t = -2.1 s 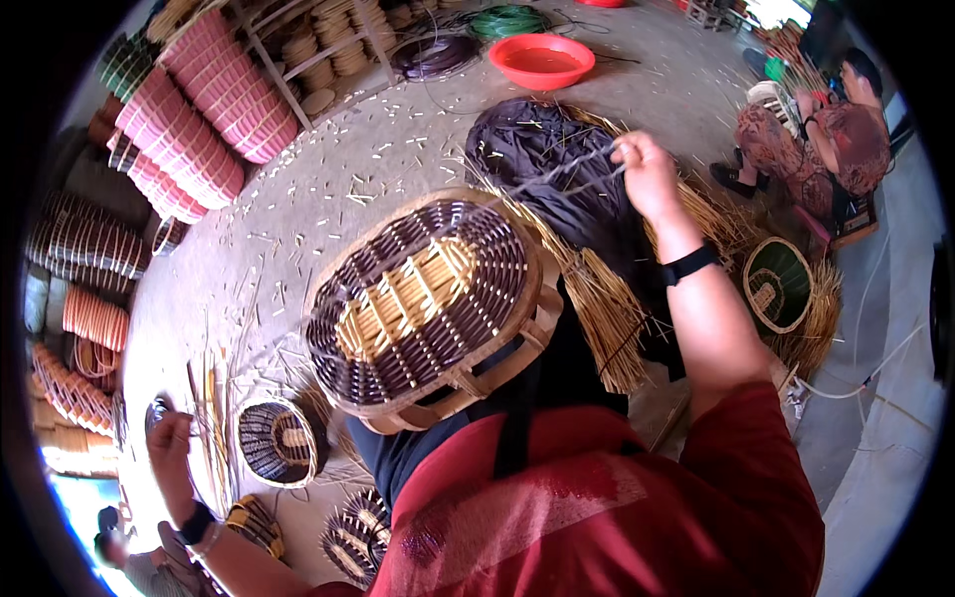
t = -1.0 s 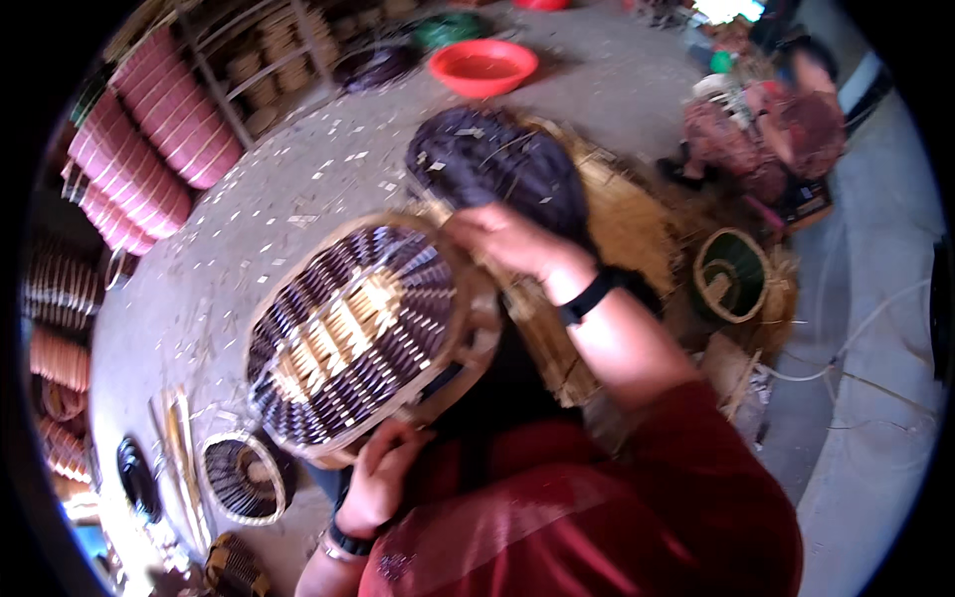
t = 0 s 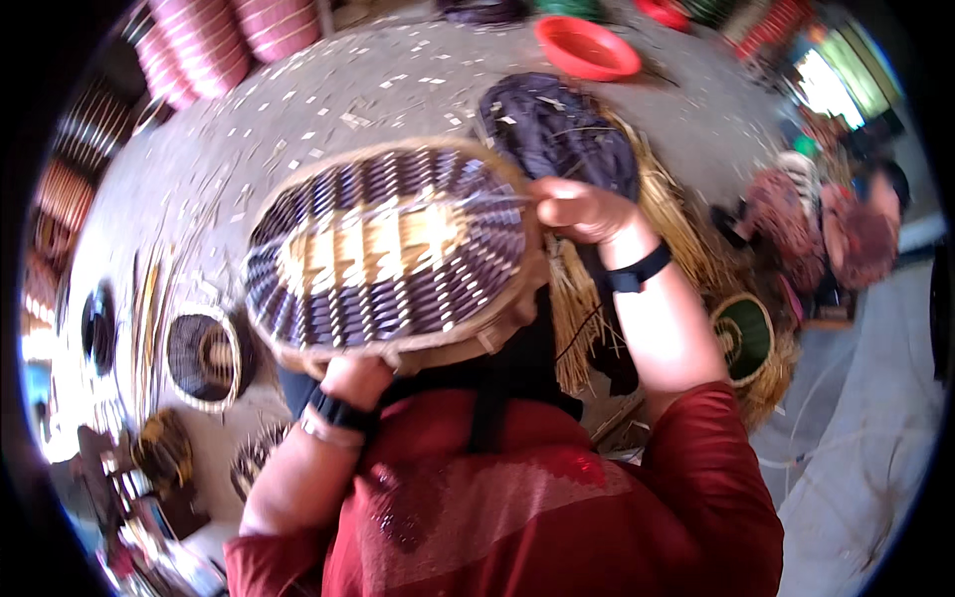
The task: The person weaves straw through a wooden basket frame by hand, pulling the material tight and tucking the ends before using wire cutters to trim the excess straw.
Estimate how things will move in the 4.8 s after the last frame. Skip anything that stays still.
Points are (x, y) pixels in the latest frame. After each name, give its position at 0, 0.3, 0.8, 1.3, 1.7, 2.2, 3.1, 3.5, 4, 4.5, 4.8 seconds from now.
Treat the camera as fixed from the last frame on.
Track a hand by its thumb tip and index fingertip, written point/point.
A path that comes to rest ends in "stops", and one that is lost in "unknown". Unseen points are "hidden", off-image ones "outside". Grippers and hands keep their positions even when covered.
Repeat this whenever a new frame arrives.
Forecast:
oval woven basket base on wooden frame: (391, 251) (375, 255) (377, 260) (385, 261) (388, 248) (402, 255) (426, 253) (416, 254) (421, 261) (411, 270) (397, 268)
grey string: (380, 212) (360, 219) (368, 223) (367, 215) (367, 206) (357, 225) (406, 218) (406, 209) (411, 215) (399, 236) (385, 238)
left hand: (379, 314)/(397, 292) (397, 285)/(402, 259) (405, 280)/(400, 251) (407, 362)/(411, 351) (409, 411)/(407, 403) (285, 321)/(275, 301) (333, 317)/(360, 318) (333, 322)/(361, 307) (334, 321)/(368, 292) (336, 369)/(365, 298) (335, 333)/(360, 305)
right hand: (551, 224)/(497, 223) (536, 227)/(471, 231) (528, 226)/(459, 230) (533, 233)/(514, 213) (472, 352)/(449, 342) (468, 319)/(444, 326) (493, 313)/(480, 293) (471, 279)/(458, 271) (446, 312)/(425, 308) (451, 306)/(426, 307) (481, 304)/(459, 308)

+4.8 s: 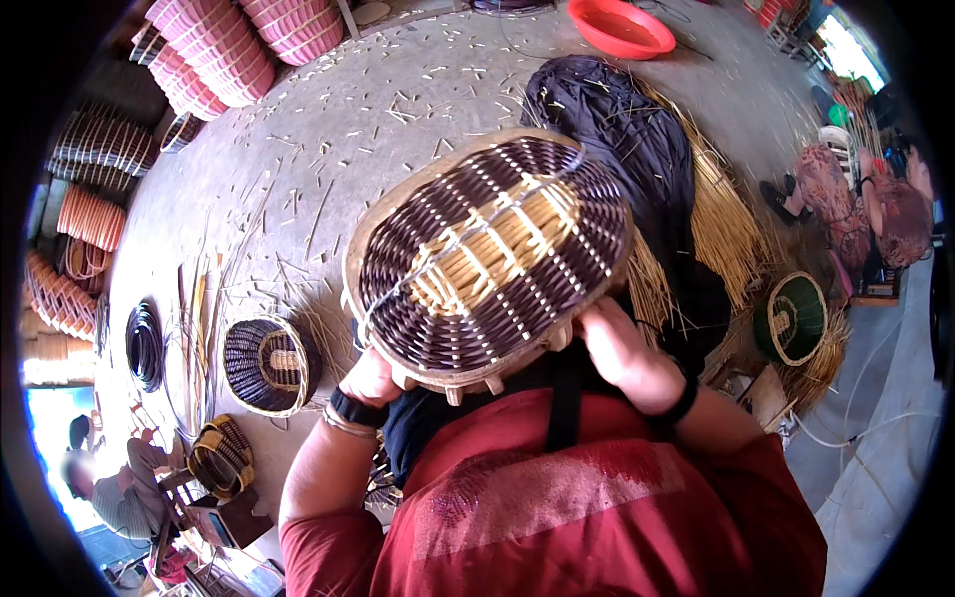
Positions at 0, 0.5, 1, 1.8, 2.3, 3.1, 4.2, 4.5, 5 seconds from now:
oval woven basket base on wooden frame: (489, 257) (493, 242) (497, 250) (485, 252) (487, 253) (490, 232) (486, 227) (492, 222) (496, 218)
grey string: (477, 227) (481, 218) (488, 233) (473, 227) (477, 226) (486, 220) (485, 203) (489, 204) (468, 208)
left hand: (430, 328)/(450, 298) (468, 329)/(482, 302) (479, 351)/(484, 309) (406, 360)/(423, 330) (373, 216)/(406, 228) (448, 269)/(470, 256) (333, 249)/(350, 264) (435, 154)/(416, 159) (495, 218)/(452, 186)
right hand: (582, 290)/(558, 295) (511, 322)/(495, 322) (507, 303)/(488, 303) (509, 283)/(482, 281) (499, 250)/(467, 249) (568, 251)/(529, 230) (625, 189)/(591, 198) (629, 206)/(577, 216) (630, 119)/(629, 123)

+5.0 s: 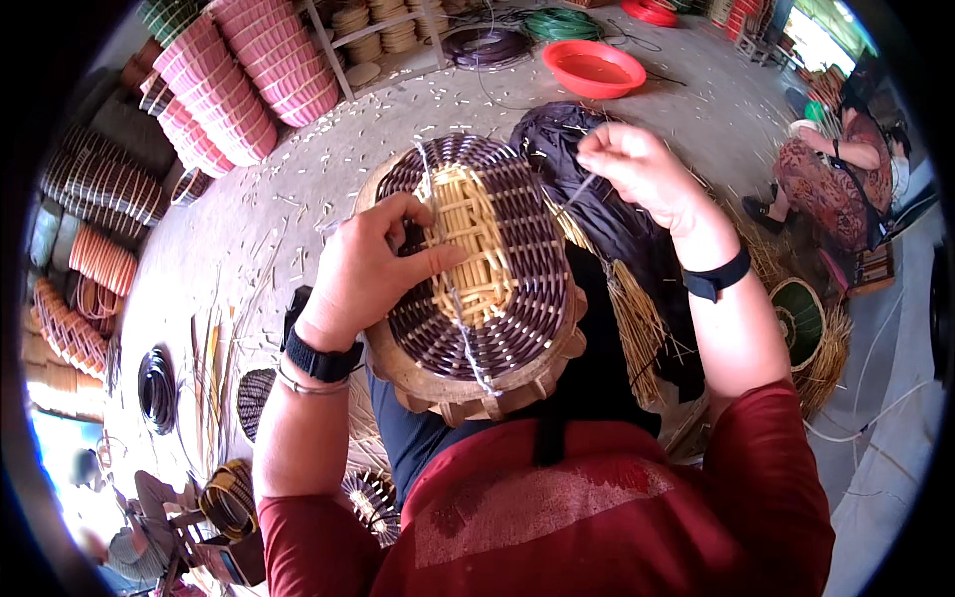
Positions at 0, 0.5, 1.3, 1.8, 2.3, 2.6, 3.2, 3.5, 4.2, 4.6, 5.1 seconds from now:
oval woven basket base on wooden frame: (470, 269) (474, 294) (465, 282) stops
grey string: (448, 261) (474, 326) (455, 254) (422, 215) (436, 228) (444, 228) (458, 239) (442, 243) (450, 235) (469, 248) (484, 244)
left hand: (469, 269)/(433, 243) (419, 249)/(399, 205) (347, 190)/(343, 189) (426, 154)/(436, 142) (461, 217)/(482, 221) (417, 220)/(426, 216) (449, 150)/(461, 190) (428, 146)/(439, 186) (454, 226)/(448, 191) (499, 246)/(498, 229) (496, 244)/(494, 233)
right hand: (585, 165)/(585, 168) (350, 246)/(343, 223) (429, 212)/(436, 232) (459, 179)/(441, 196) (469, 213)/(457, 210) (516, 219)/(488, 221) (514, 207)/(500, 224) (468, 218)/(475, 243) (466, 210)/(492, 238) (489, 228)/(521, 255) (520, 238)/(542, 258)

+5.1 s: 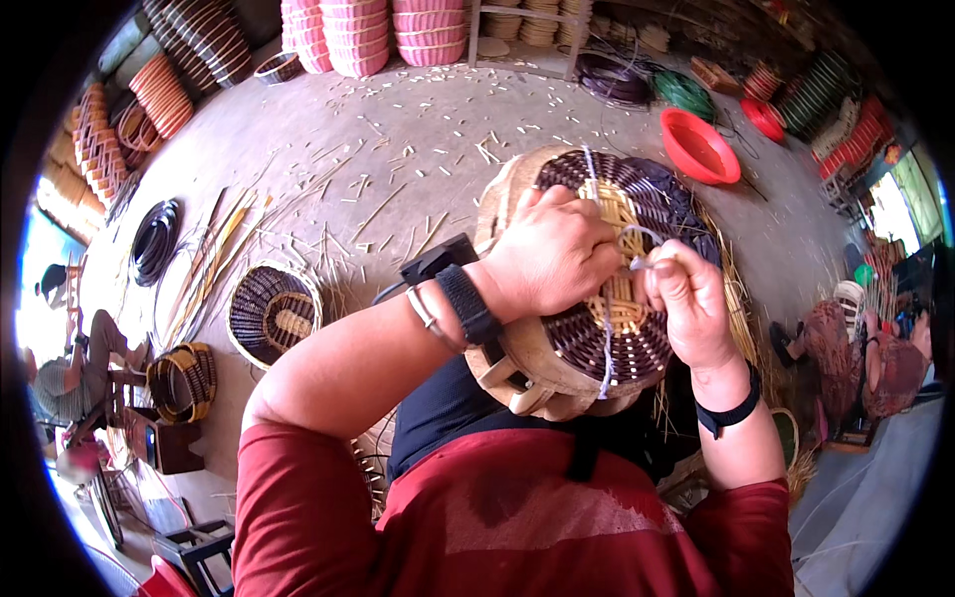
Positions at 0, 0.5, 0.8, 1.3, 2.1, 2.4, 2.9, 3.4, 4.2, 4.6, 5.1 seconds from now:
oval woven basket base on wooden frame: (582, 298) (582, 298) (582, 298) (582, 298) (582, 298) (582, 298) (574, 266) (587, 262) (561, 319) (565, 313) (556, 302)
grey string: (624, 263) (602, 241) (591, 259) (597, 247) (598, 224) (589, 235) (609, 330) stops
left hand: (620, 266)/(615, 254) (605, 249)/(602, 255) (596, 269)/(591, 264) (583, 267)/(587, 262) (583, 237)/(586, 224) (549, 224)/(550, 216) (482, 180)/(497, 184) (486, 340)/(480, 296) (489, 284)/(500, 248) (484, 303)/(489, 248) (486, 275)/(490, 238)
right hand: (665, 275)/(662, 299) (617, 263)/(632, 247) (607, 300)/(627, 299) (619, 286)/(634, 295) (607, 237)/(602, 233) (604, 252)/(611, 255) (658, 324)/(679, 282) (701, 269)/(681, 238) (682, 310)/(670, 272) (669, 313)/(661, 282) (662, 295)/(651, 268)

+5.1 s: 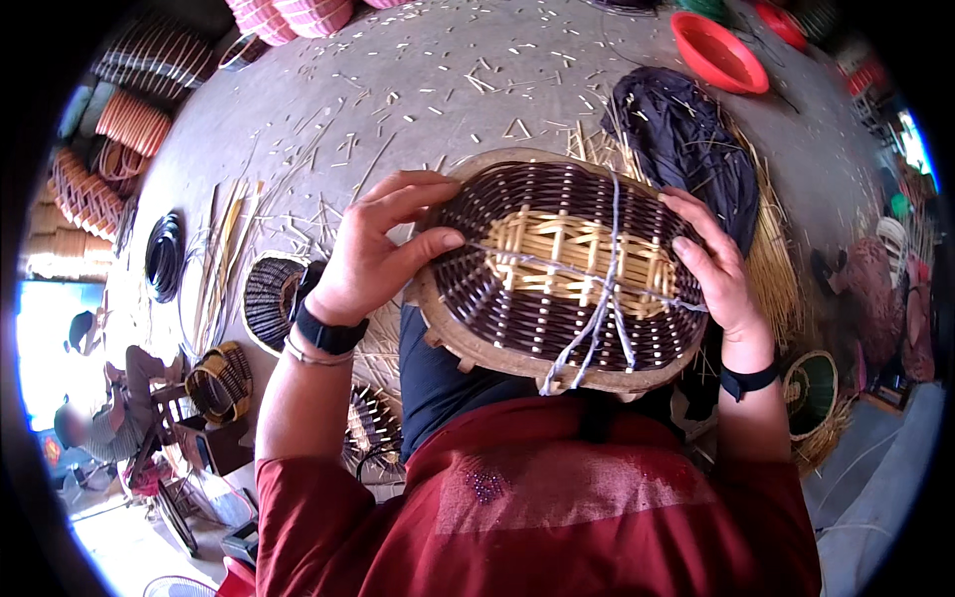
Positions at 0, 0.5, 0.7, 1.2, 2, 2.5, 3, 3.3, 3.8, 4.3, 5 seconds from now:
oval woven basket base on wooden frame: (558, 272) (551, 270) (558, 268) (560, 271) (562, 267) (530, 266) (489, 254) (460, 259) (458, 277) (433, 302) (553, 229)
grey string: (609, 284) (612, 276) (611, 274) (607, 278) (565, 269) (536, 249) (504, 230) (494, 228) (506, 240) (457, 272) (517, 211)
short straw piece: hidden hidden hidden hidden hidden hidden hidden hidden hidden (611, 248) (681, 359)
left hand: (466, 254)/(465, 205) (428, 254)/(431, 242) (420, 239)/(425, 231) (413, 265)/(419, 241) (528, 272)/(576, 245) (461, 250)/(487, 239) (385, 240)/(389, 234) (366, 251)/(357, 240) (385, 276)/(365, 277) (343, 291)/(337, 288) (473, 217)/(483, 208)
right hand: (690, 253)/(676, 215) (692, 245)/(676, 207) (687, 247)/(671, 208) (688, 248)/(671, 210) (650, 237)/(640, 196) (562, 215)/(553, 183) (662, 267)/(650, 256) (661, 372)/(663, 376) (615, 297)/(622, 287) (610, 270)/(618, 262) (679, 371)/(680, 369)

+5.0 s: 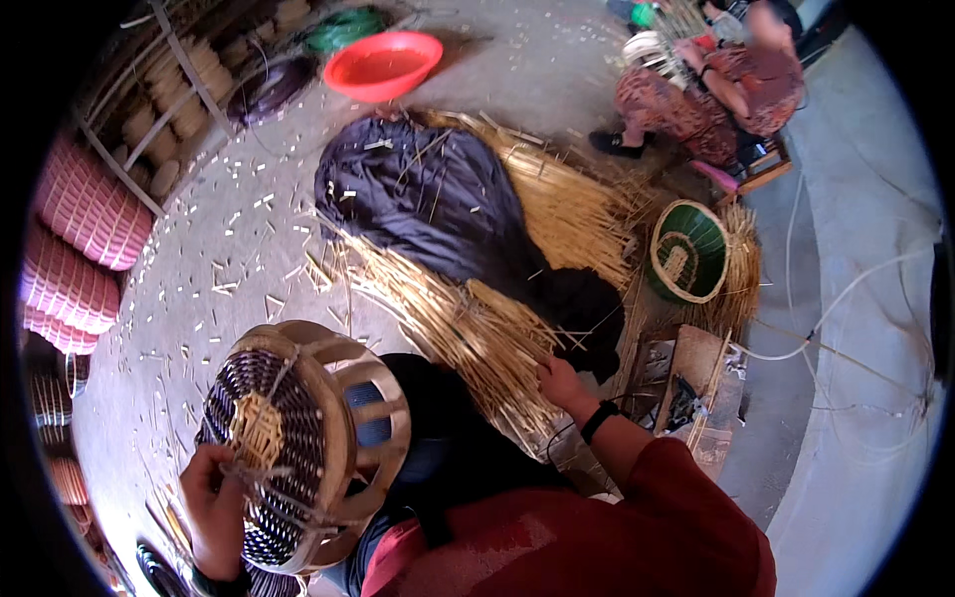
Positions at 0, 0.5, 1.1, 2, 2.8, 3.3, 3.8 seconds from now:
grey string: (254, 475) (269, 416) (257, 420) (265, 461) stops
short straw piece: (540, 363) (395, 340) (261, 416) (253, 440) (245, 442) (238, 418) (238, 424)
left hand: (247, 487)/(246, 476) (256, 440)/(257, 432) (256, 429)/(258, 421) (270, 452)/(276, 434) (268, 471)/(258, 444) (259, 443)/(249, 424) (256, 449)/(250, 435)
right hand: (546, 374)/(549, 368) (457, 376)/(454, 361) (318, 432)/(307, 423) (274, 441)/(258, 423) (282, 465)/(284, 449) (290, 457)/(276, 432) (293, 460)/(289, 444)

